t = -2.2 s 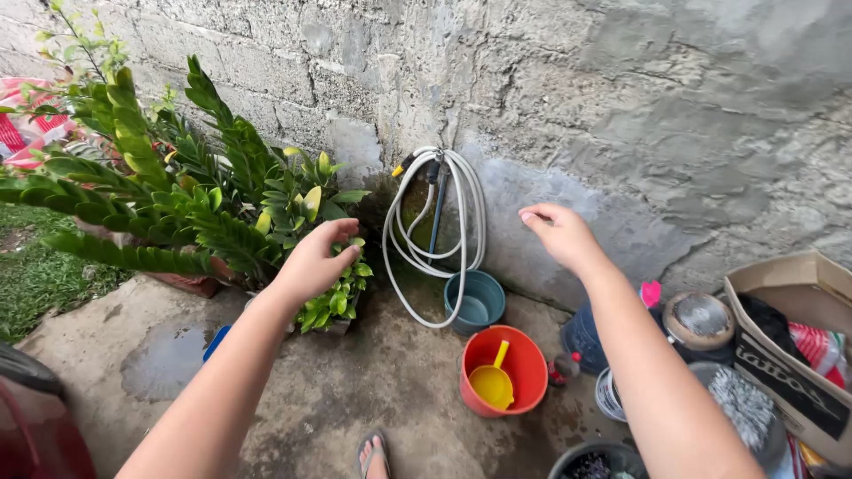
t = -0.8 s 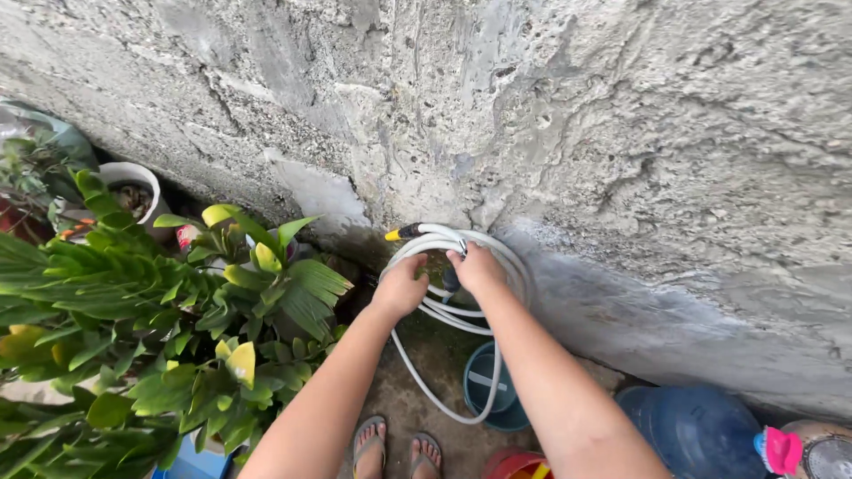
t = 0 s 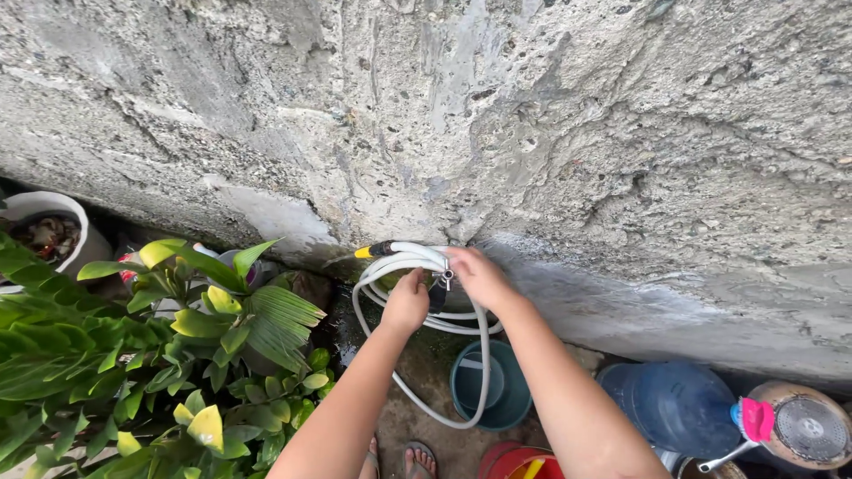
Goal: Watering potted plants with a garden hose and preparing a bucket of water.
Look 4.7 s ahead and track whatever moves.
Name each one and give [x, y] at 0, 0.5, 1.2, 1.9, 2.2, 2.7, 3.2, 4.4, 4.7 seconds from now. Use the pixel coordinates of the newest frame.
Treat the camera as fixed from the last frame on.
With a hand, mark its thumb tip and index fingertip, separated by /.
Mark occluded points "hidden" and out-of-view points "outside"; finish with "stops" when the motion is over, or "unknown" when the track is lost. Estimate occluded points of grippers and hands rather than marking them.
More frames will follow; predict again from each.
white garden hose with yellow nozzle: [433, 309] [435, 310] [417, 311] [406, 327] [407, 330] [416, 324] [424, 327] [414, 331] [386, 327]
metal faucet handle: [447, 274] [447, 274] [447, 274] [447, 274] [447, 274] [447, 274] [436, 280] [436, 289] [436, 289]
left hand: [422, 283]/[421, 269] [426, 289]/[422, 264] [395, 271]/[405, 278] [376, 293]/[388, 301] [390, 294]/[393, 299] [392, 292]/[403, 294] [396, 290]/[409, 292] [392, 289]/[399, 294] [340, 318]/[369, 320]
right hand: [451, 266]/[445, 251] [462, 293]/[466, 268] [448, 294]/[452, 273] [462, 274]/[473, 251] [459, 272]/[467, 255] [448, 280]/[456, 252] [425, 294]/[449, 283] [458, 285]/[463, 258] [415, 372]/[420, 337]

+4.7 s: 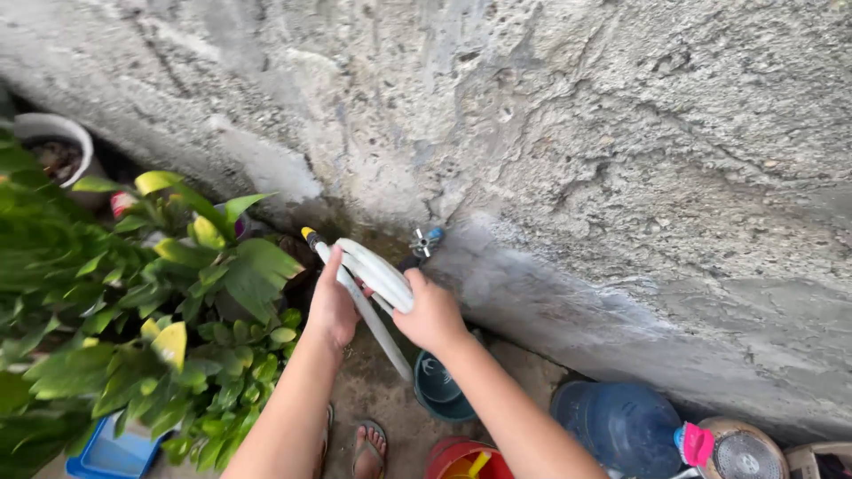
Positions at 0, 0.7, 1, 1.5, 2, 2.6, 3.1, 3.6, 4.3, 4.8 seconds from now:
white garden hose with yellow nozzle: [375, 279] [302, 463] outside outside outside outside outside outside outside outside
left hand: [335, 247]/[361, 259] [293, 456]/[289, 464] outside outside outside outside outside outside outside outside
right hand: [396, 306]/[405, 277] outside outside outside outside outside outside outside outside outside

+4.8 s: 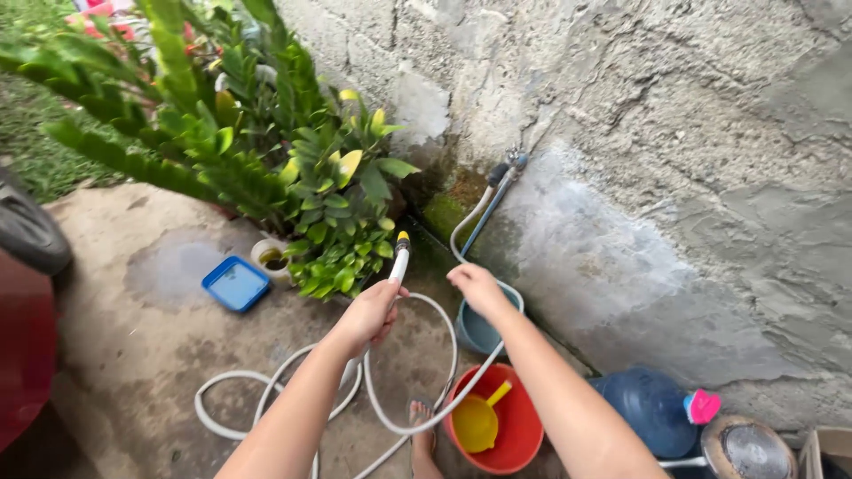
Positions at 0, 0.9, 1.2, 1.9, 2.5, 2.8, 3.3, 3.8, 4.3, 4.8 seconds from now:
white garden hose with yellow nozzle: [367, 359] [433, 237] [434, 240] [431, 252] [427, 254] [424, 270] [403, 288] [395, 381] [425, 409] [466, 398]
metal faucet handle: [514, 156] [505, 179] [506, 177] [504, 176] [504, 174] [513, 170] stops
left hand: [394, 281]/[407, 296] [430, 239]/[440, 253] [433, 243]/[442, 257] [429, 257]/[440, 268] [425, 259]/[436, 269] [434, 275]/[432, 287] [411, 300]/[410, 310] [316, 367]/[321, 364] [286, 439]/[291, 427] outside/[319, 462]
right hand: [452, 275]/[449, 277] [506, 190]/[508, 188] [509, 187]/[506, 184] [513, 182]/[503, 175] [515, 179]/[502, 171] [463, 230]/[462, 234] [398, 266]/[393, 274] [390, 301]/[377, 299] [409, 299]/[402, 295] [433, 291]/[428, 279]

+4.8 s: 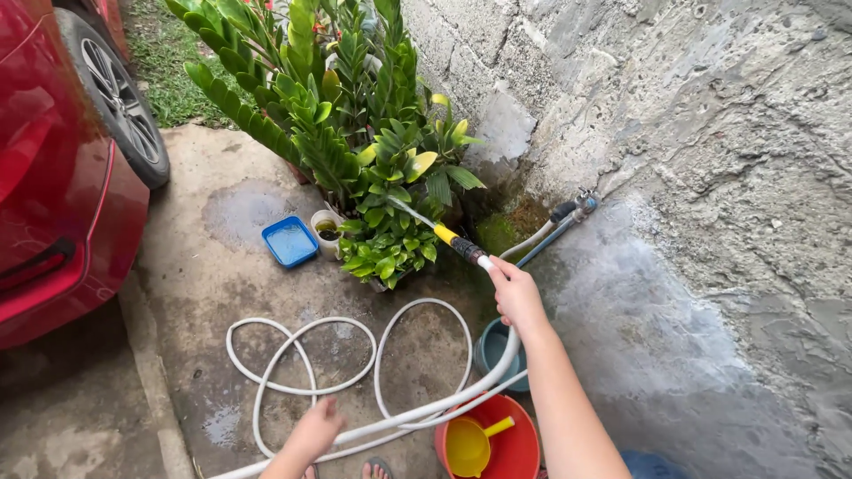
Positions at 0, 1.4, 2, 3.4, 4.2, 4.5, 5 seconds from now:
white garden hose with yellow nozzle: [493, 375] [415, 404] [371, 382] [407, 400] [479, 431] [482, 448] [455, 451]
left hand: [344, 427]/[334, 399] [318, 279]/[314, 268] [313, 199]/[317, 189] [392, 213]/[395, 200] [420, 227]/[417, 209] [408, 228]/[405, 210] [357, 232]/[353, 213]
right hand: [492, 268]/[488, 258] [484, 276]/[487, 269] [429, 234]/[442, 225] [457, 284]/[467, 292] [493, 307]/[500, 312] [498, 317]/[505, 313] [504, 327]/[512, 322]

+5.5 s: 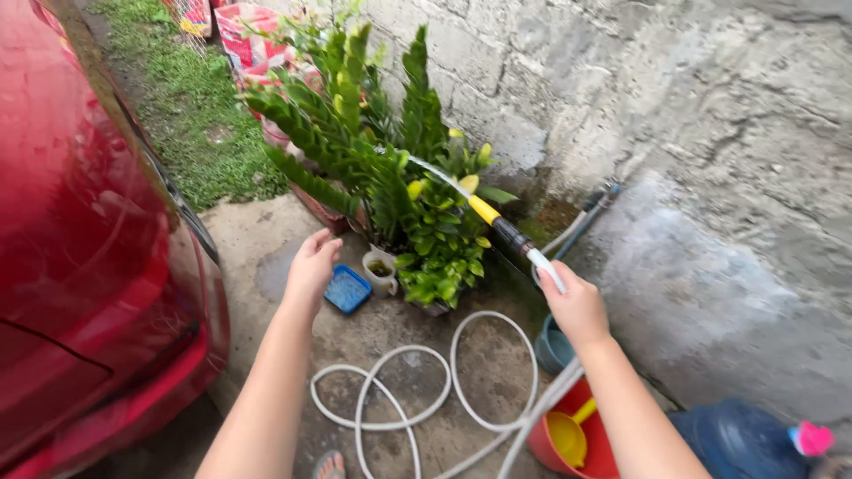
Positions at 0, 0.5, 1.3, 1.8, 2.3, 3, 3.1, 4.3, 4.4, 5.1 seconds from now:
white garden hose with yellow nozzle: [513, 424] [419, 367] [398, 360] [422, 362] [502, 400] [523, 421] [523, 420] [492, 424] [486, 423] [545, 347]
left hand: [338, 242]/[329, 231] [244, 215]/[245, 208] [267, 211]/[270, 205] [278, 229]/[279, 223] [345, 277]/[335, 268] [378, 299]/[370, 285] [379, 294]/[372, 278] [335, 269]/[337, 255] [327, 267]/[329, 254] [291, 260]/[290, 243]
right hand: [543, 276]/[549, 268] [505, 264]/[515, 251] [476, 286]/[493, 273] [465, 276]/[478, 262] [542, 309]/[547, 302] [590, 370]/[594, 366] [589, 370]/[593, 368] [589, 317]/[604, 305] [586, 307]/[601, 296] [562, 225]/[574, 210]

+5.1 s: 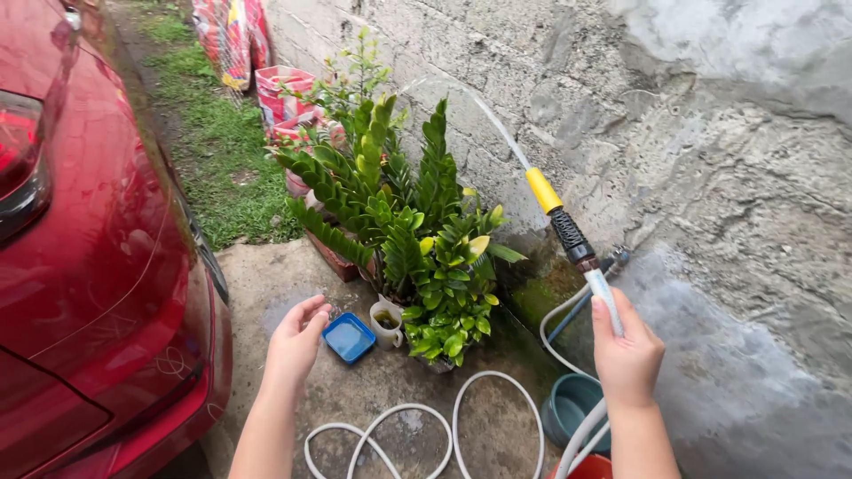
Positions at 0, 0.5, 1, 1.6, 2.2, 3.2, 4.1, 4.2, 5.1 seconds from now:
white garden hose with yellow nozzle: [583, 428] [546, 349] [500, 321] [491, 325] [497, 336] [470, 335] [496, 457] [500, 462] outside
left hand: [324, 316]/[323, 298] [307, 297]/[307, 279] [270, 273]/[273, 256] [271, 273]/[275, 256] [273, 274]/[276, 258] [275, 280]/[278, 266] [362, 293]/[364, 276] [373, 299]/[375, 283] [402, 359]/[395, 339]
right hand: [598, 301]/[610, 288] [562, 222]/[575, 208] [522, 191]/[534, 180] [509, 195]/[522, 185] [494, 209]/[507, 200] [457, 218]/[467, 207] [580, 314]/[592, 305] [599, 334]/[611, 325] [622, 418]/[627, 410]

